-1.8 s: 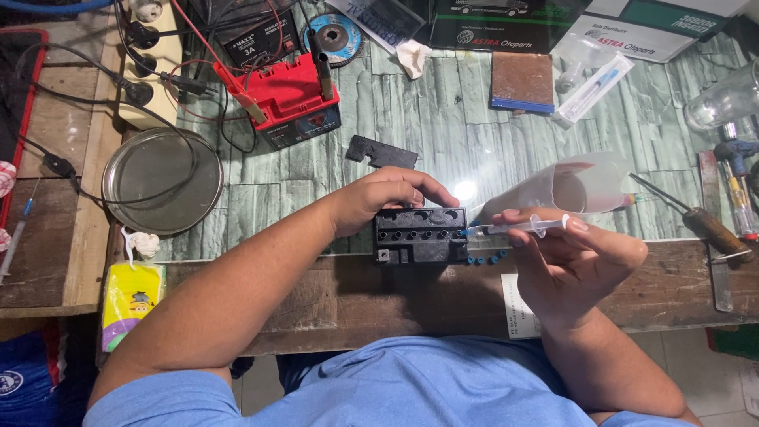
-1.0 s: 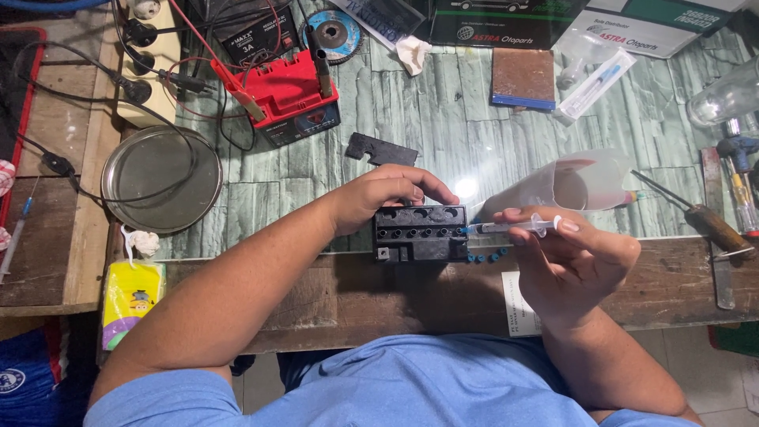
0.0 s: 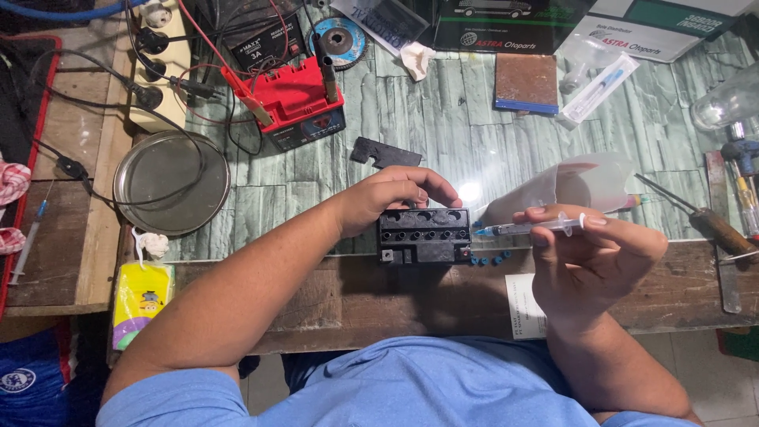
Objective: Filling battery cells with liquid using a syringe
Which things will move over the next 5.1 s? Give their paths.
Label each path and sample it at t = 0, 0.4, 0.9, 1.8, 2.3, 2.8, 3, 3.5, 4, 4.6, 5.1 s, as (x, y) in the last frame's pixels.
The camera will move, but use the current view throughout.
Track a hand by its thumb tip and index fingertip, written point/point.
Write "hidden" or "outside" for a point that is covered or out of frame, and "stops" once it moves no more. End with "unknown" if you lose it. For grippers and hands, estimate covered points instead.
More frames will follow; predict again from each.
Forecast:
clear syringe with blue needle hub: (530, 227) (635, 218) (725, 151) (593, 181) (591, 167) (590, 167) stops
small black battery with open cells: (425, 236) (441, 239) stops
left hand: (424, 194)/(455, 203) (430, 175)/(440, 171) (495, 195)/(489, 189) (600, 187)/(624, 165) (599, 172)/(612, 152) (597, 162)/(606, 148) (599, 159)/(606, 148) (597, 156)/(606, 144) (595, 155)/(609, 140) (595, 152)/(611, 141) (592, 149)/(607, 136)
right hand: (542, 235)/(599, 233) (666, 219)/(722, 204) (754, 145)/outside (576, 201)/(619, 174) (574, 176)/(591, 161) stops

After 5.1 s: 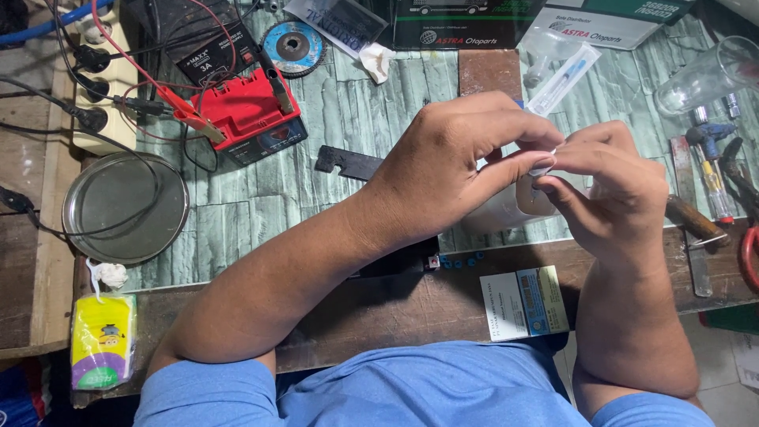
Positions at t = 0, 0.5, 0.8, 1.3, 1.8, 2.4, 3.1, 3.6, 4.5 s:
clear syringe with blue needle hub: (542, 167) (542, 167) (570, 160) (623, 141) (664, 154) (531, 275) (492, 242) (484, 236) (484, 234)
small black battery with open cells: (403, 257) (403, 257) (403, 257) (403, 257) (403, 257) (403, 257) (403, 257) (384, 250) (388, 251)
left hand: (543, 156)/(557, 142) (546, 154)/(557, 144) (546, 155)/(540, 112) (431, 238)/(390, 239) (414, 237)/(362, 236) (410, 197)/(397, 214) (403, 185)/(410, 209) (400, 185)/(409, 208) (399, 189)/(410, 211)
right hand: (534, 182)/(546, 163) (535, 180)/(548, 163) (564, 173)/(583, 147) (618, 143)/(714, 96) (678, 142)/(690, 143) (533, 284)/(604, 299) (491, 248)/(553, 246) (485, 240)/(537, 238) (487, 239)/(539, 234)

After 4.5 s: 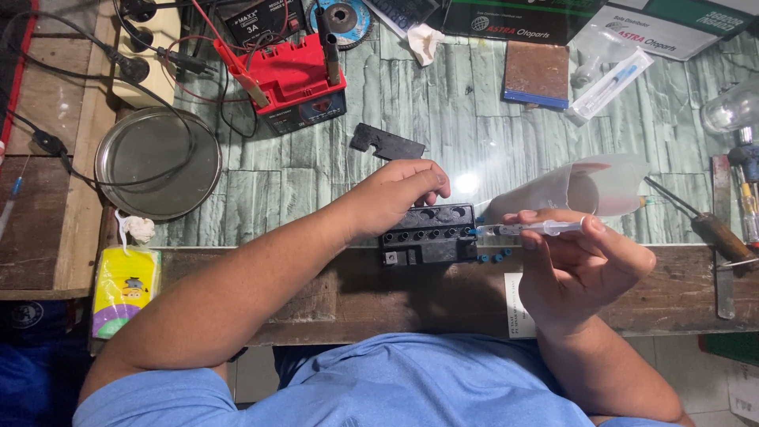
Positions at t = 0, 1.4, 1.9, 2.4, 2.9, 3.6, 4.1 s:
clear syringe with blue needle hub: (531, 228) (522, 230) (520, 231) (525, 233) (519, 235) (503, 235) (517, 235)
left hand: (438, 175)/(446, 199) (446, 182)/(464, 213) stops
right hand: (531, 234)/(595, 233) (523, 233)/(583, 234) (523, 235)/(581, 233) (528, 238)/(586, 235) (525, 240)/(583, 235) (513, 240)/(566, 240) (530, 240)/(580, 238)

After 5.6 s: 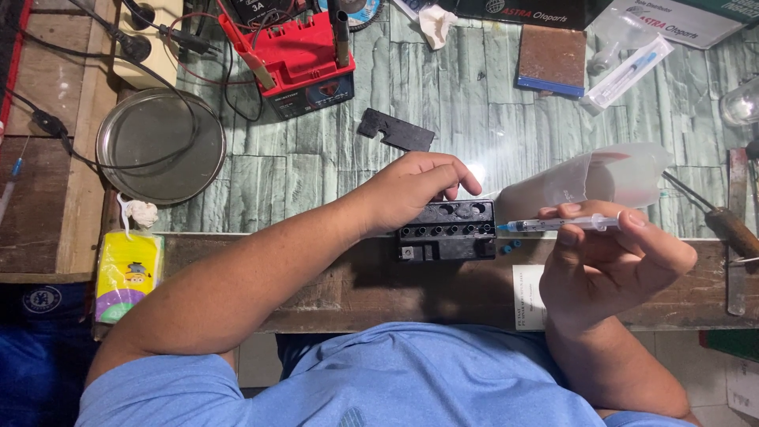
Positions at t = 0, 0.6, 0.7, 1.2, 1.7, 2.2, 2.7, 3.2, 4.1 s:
clear syringe with blue needle hub: (560, 223) (552, 223) (555, 224) (743, 230) (665, 165) (632, 160) stops
small black battery with open cells: (446, 231) (447, 231) (446, 231) (500, 237) stops
left hand: (460, 170)/(479, 195) (461, 170)/(478, 195) (459, 170)/(478, 196) (497, 214)/(510, 197) (658, 187)/(687, 151) (665, 149)/(667, 136) (646, 154)/(665, 140) (650, 156)/(677, 136) (648, 154)/(681, 132)
right hand: (572, 226)/(631, 231) (562, 226)/(619, 231) (566, 225)/(622, 231) outside (658, 180)/(695, 140) (615, 170)/(638, 147) stops

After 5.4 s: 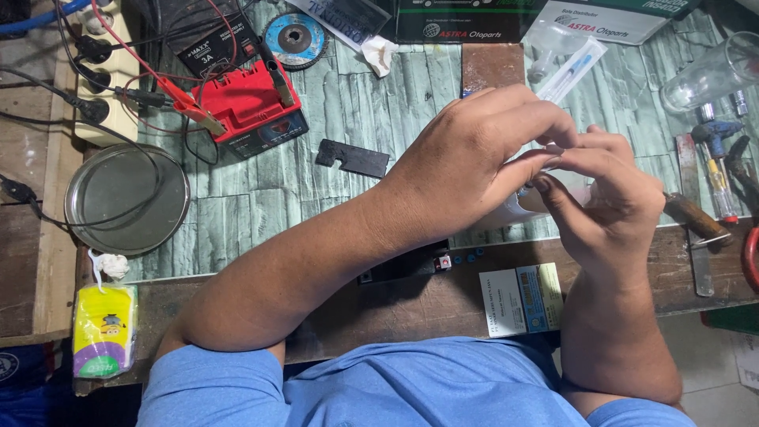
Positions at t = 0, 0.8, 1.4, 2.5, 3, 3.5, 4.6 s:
left hand: (554, 160)/(568, 146) (552, 153)/(562, 137) (544, 150)/(566, 135) (548, 139)/(570, 129) (548, 140)/(572, 132) (548, 139)/(571, 129) (549, 113)/(547, 102)
right hand: (537, 176)/(550, 158) (538, 177)/(546, 157) (542, 181)/(547, 161) (545, 182)/(553, 164) (548, 183)/(553, 164) (548, 186)/(557, 163) (547, 191)/(561, 141)

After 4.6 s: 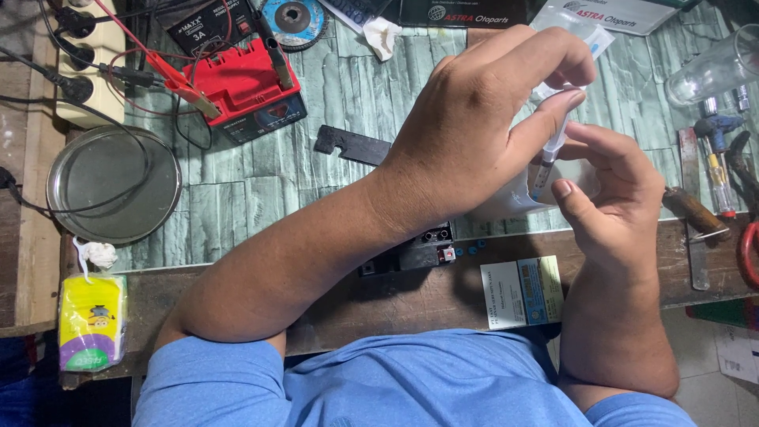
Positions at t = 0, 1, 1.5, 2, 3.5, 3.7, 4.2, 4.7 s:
clear syringe with blue needle hub: (551, 145) (555, 140) (554, 141) (554, 137) (556, 135) (556, 136) (562, 148) (586, 151)
left hand: (573, 99)/(574, 86) (574, 97)/(581, 78) (576, 89)/(579, 74) (563, 84)/(577, 68) (577, 83)/(596, 81) (579, 79)/(595, 82) (583, 104)/(611, 106) (581, 114)/(622, 98)
right hand: (557, 183)/(572, 131) (541, 178)/(569, 137) (540, 176)/(569, 135) (543, 178)/(578, 134) (571, 178)/(587, 142) (568, 180)/(584, 143) (572, 177)/(610, 131) (567, 170)/(652, 116)

